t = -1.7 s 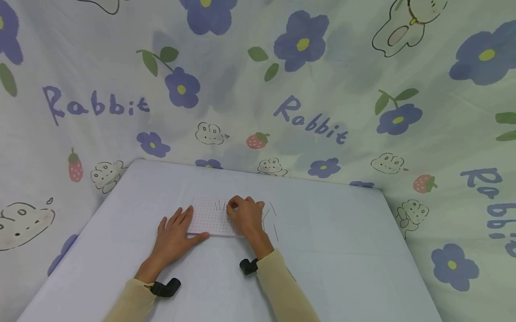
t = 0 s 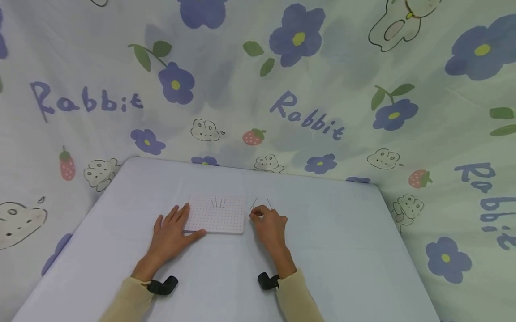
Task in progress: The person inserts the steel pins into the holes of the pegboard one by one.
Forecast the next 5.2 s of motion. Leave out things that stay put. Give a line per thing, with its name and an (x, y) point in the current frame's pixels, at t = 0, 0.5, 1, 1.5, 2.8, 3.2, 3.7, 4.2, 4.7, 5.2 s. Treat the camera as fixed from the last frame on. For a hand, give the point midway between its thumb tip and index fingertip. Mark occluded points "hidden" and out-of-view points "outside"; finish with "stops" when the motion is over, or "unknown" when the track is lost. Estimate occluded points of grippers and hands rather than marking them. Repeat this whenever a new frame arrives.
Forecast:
thin steel pin: (273, 227) (273, 227) (273, 227) (273, 227) (271, 227) (263, 222) (241, 203) (233, 198) (229, 201) (227, 204)
right hand: (242, 215) (256, 222) (260, 225) (263, 228) (263, 229) (253, 226) (232, 205) (223, 198) (220, 198) (219, 201)

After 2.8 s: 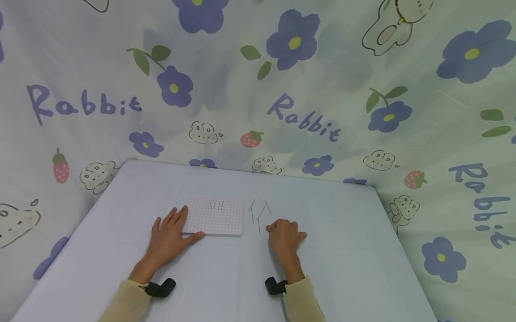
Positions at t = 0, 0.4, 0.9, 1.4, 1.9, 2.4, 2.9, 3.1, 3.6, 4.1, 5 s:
thin steel pin: (269, 228) (261, 224) (239, 205) (231, 199) (227, 203) stops
right hand: (261, 231) (251, 227) (231, 207) (221, 199) (219, 200) (217, 202) (216, 204) (216, 204) (225, 205) (239, 198) (259, 205)

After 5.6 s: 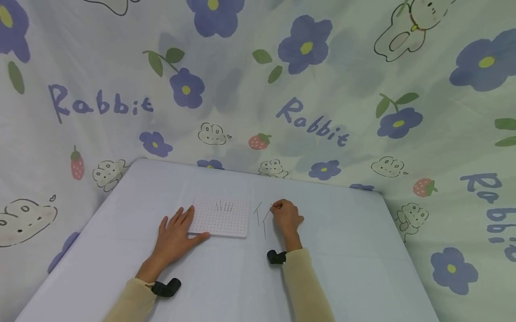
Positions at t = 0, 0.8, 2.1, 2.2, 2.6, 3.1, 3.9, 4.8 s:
thin steel pin: (272, 207) (273, 209) (264, 205) (260, 203) (247, 199) (241, 199) (237, 203) (234, 208)
right hand: (264, 209) (267, 211) (256, 206) (253, 205) (240, 202) (232, 201) (228, 201) (226, 207)

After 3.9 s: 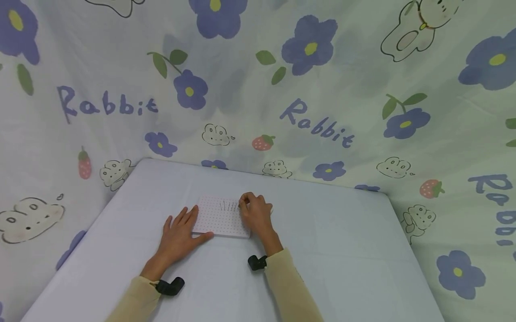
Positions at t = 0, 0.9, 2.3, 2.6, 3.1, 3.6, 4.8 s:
right hand: (232, 202) (229, 207) (258, 227) (256, 231) (255, 230) (257, 231) (251, 225)

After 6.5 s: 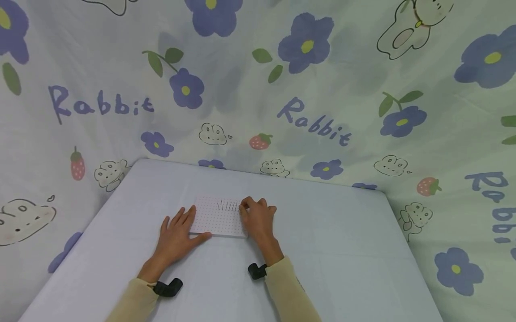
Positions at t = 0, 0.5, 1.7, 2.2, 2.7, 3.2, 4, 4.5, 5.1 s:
thin steel pin: (266, 214) (266, 214) (266, 214) (267, 217) (267, 217) (262, 213) (249, 205) (243, 207) (240, 210)
right hand: (232, 207) (232, 207) (257, 216) (259, 219) (260, 220) (255, 214) (238, 204) (232, 206) (231, 210)

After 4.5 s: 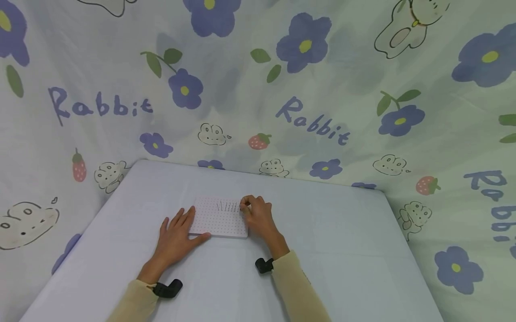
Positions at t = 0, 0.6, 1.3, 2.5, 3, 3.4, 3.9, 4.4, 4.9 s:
thin steel pin: (259, 218) (259, 218) (259, 218) (259, 218) (259, 217) (259, 218) (258, 210) (247, 207) (241, 209)
right hand: (231, 207) (230, 210) (230, 212) (249, 219) (252, 221) (252, 220) (249, 213) (237, 208) (232, 211)

